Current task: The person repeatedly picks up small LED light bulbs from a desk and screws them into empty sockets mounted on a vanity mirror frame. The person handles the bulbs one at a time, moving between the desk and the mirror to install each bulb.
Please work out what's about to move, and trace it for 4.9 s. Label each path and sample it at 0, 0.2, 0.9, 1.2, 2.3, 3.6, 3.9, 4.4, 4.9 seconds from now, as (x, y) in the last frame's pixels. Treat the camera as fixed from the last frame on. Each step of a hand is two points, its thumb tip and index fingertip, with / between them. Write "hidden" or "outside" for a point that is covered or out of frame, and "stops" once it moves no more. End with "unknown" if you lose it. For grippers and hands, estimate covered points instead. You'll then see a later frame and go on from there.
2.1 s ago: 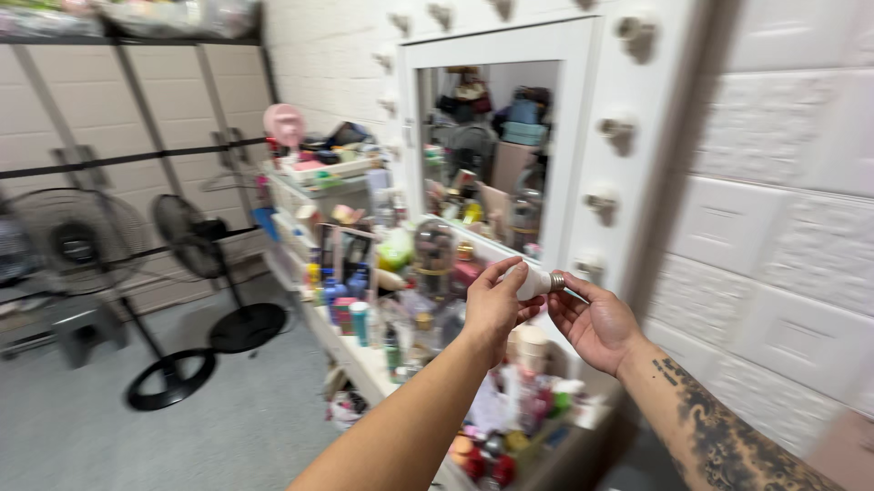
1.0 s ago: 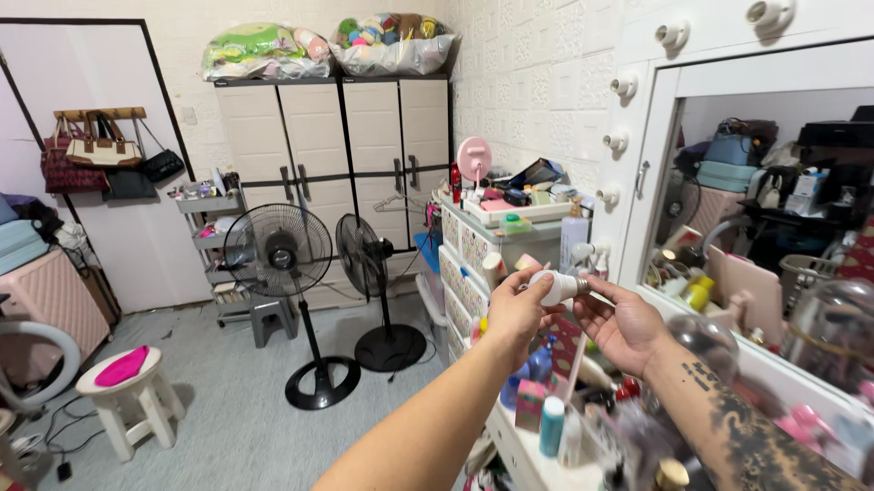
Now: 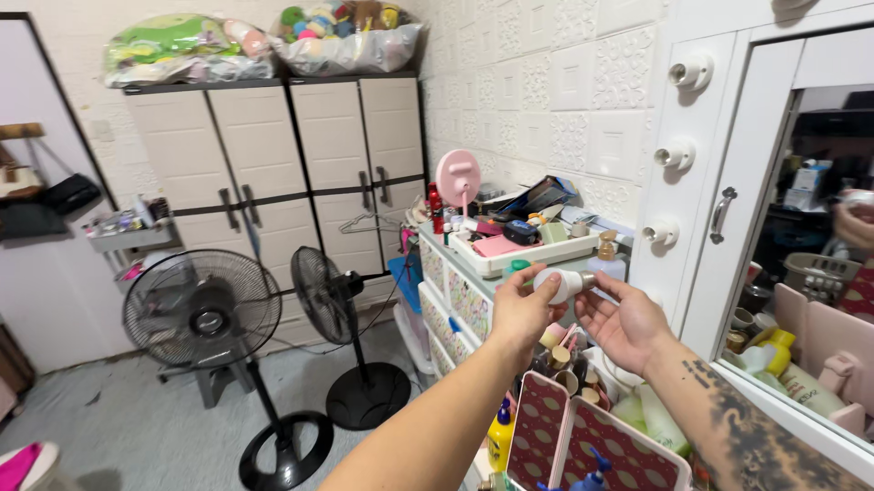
small white LED bulb: (561, 284) (561, 264) (596, 228) (599, 228) stops
left hand: (556, 276)/(546, 269) (558, 258)/(549, 253) (596, 228)/(587, 226) (603, 230)/(593, 225) (609, 247)/(612, 222) (609, 232)/(597, 228) (605, 226)/(595, 241) (607, 244)/(603, 219) (607, 226)/(594, 239)
right hand: (602, 276)/(589, 279) (600, 262)/(589, 266) (618, 236)/(607, 240) (621, 238)/(610, 242) (623, 230)/(618, 238) stops

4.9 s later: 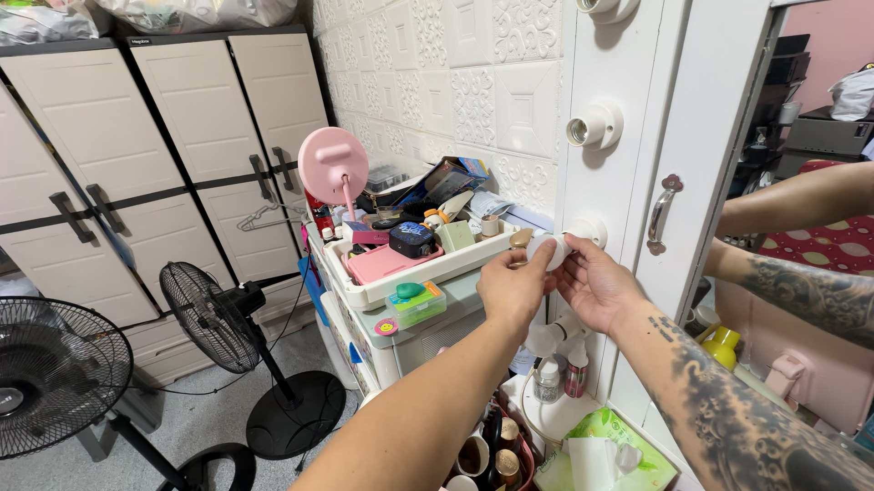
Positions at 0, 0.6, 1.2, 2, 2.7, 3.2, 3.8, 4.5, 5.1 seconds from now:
small white LED bulb: (548, 251) (549, 252) (550, 252) (554, 253) (559, 245) (576, 232) stops
left hand: (552, 243)/(536, 258) (552, 278)/(546, 235) (561, 262)/(535, 240) (560, 252)/(537, 255) (531, 245)/(535, 246) (471, 255)/(497, 257) outside unknown
right hand: (573, 239)/(564, 245) (574, 237)/(567, 243) (575, 236)/(568, 248) (576, 238)/(570, 249) (592, 236)/(573, 243) (625, 254)/(598, 255) outside unknown

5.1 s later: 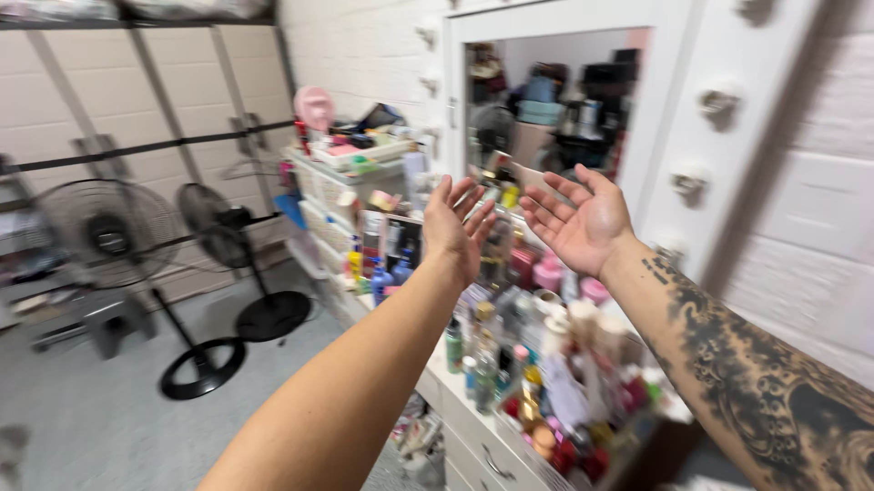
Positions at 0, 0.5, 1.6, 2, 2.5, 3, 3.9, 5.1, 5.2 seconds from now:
small white LED bulb: hidden hidden outside outside outside outside outside (439, 212) (430, 200)
left hand: (444, 179)/(471, 180) (634, 206)/(666, 218) outside outside outside outside outside (432, 207)/(422, 199) (421, 198)/(412, 192)
right hand: (579, 167)/(547, 178) (852, 200)/(773, 211) outside outside outside outside outside (464, 200)/(460, 204) (454, 193)/(450, 194)

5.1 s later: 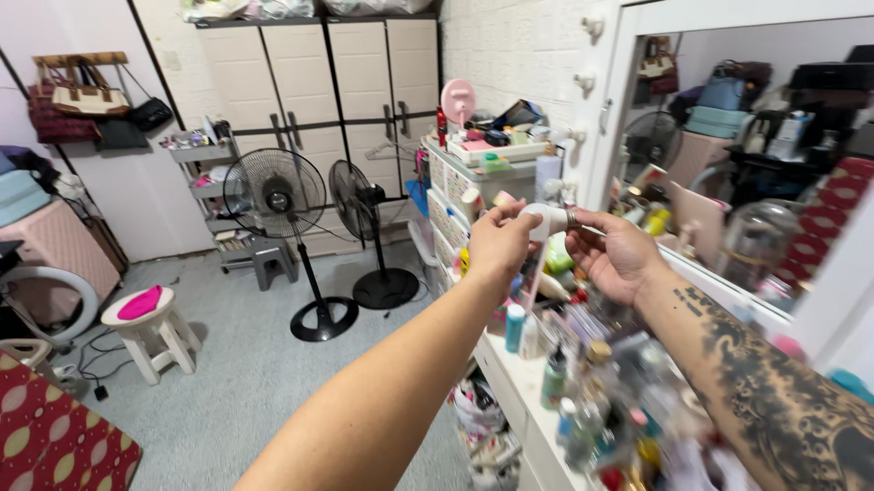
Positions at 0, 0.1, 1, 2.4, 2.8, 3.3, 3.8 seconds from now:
small white LED bulb: (545, 221) (537, 205) (496, 153) (540, 106) (545, 105) stops
left hand: (537, 214)/(528, 204) (526, 202)/(518, 195) (494, 151)/(489, 150) (542, 106)/(536, 107) (547, 105)/(542, 105) (548, 118)/(551, 102) (548, 98)/(543, 112)
right hand: (580, 211)/(574, 216) (569, 202)/(563, 202) (517, 154)/(515, 155) (555, 109)/(550, 115) (561, 106)/(555, 113) (566, 104)/(559, 112) (567, 104)/(561, 111)

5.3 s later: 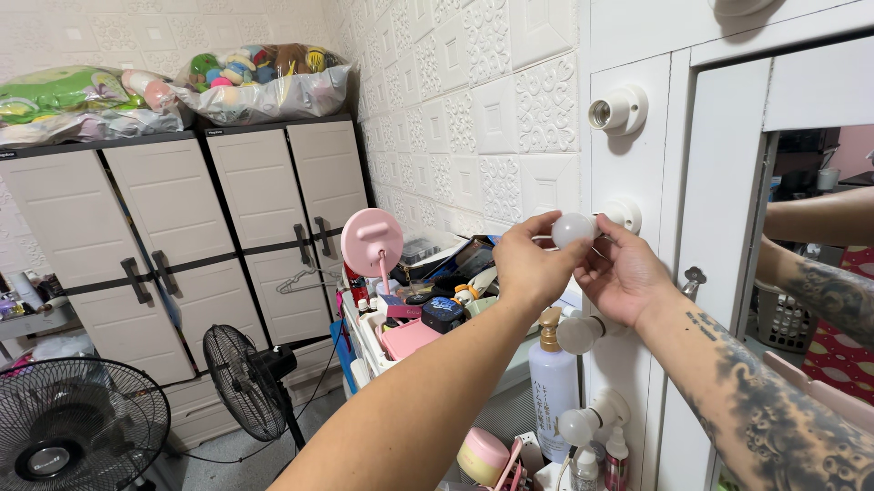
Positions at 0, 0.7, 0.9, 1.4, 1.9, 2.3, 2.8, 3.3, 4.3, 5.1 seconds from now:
small white LED bulb: (575, 232) (575, 231) (576, 230) (574, 230) (575, 231) (575, 228) (575, 229) (576, 227) (576, 228) (612, 204)
left hand: (586, 243)/(557, 217) (562, 213)/(556, 249) (569, 214)/(564, 248) (581, 248)/(565, 212) (559, 214)/(555, 248) (574, 218)/(555, 229) (580, 248)/(568, 211) (576, 212)/(560, 231) (593, 230)/(555, 220) (541, 237)/(546, 245)
right hand: (604, 215)/(583, 229) (600, 217)/(580, 229) (601, 218)/(580, 230) (602, 215)/(581, 226) (600, 217)/(583, 227) (603, 218)/(587, 229) (603, 217)/(584, 228) (602, 214)/(581, 228) (605, 216)/(590, 229) (627, 227)/(605, 240)

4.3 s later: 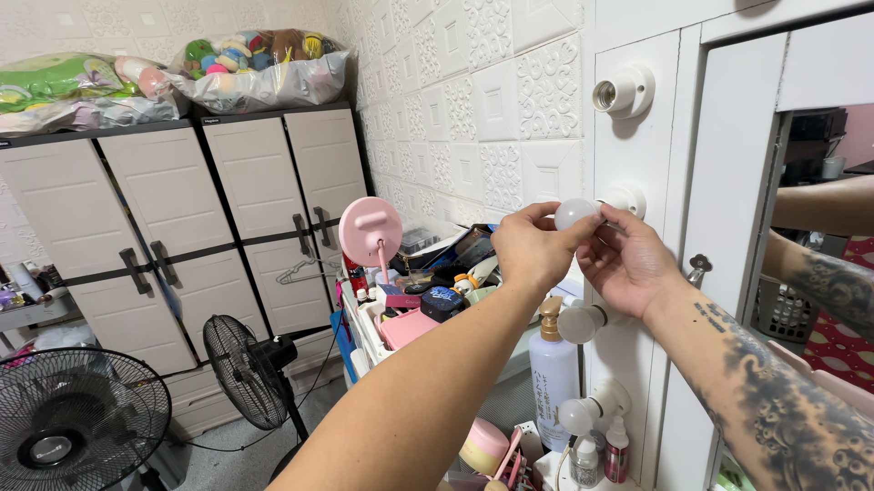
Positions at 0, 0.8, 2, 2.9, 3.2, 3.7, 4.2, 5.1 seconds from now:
small white LED bulb: (578, 218) (615, 194) (615, 194) (615, 194) (615, 194) (615, 194) (615, 194) hidden
left hand: (595, 220)/(555, 211) (542, 228)/(547, 236) unknown
right hand: (607, 206)/(591, 220) (630, 218)/(607, 231) unknown

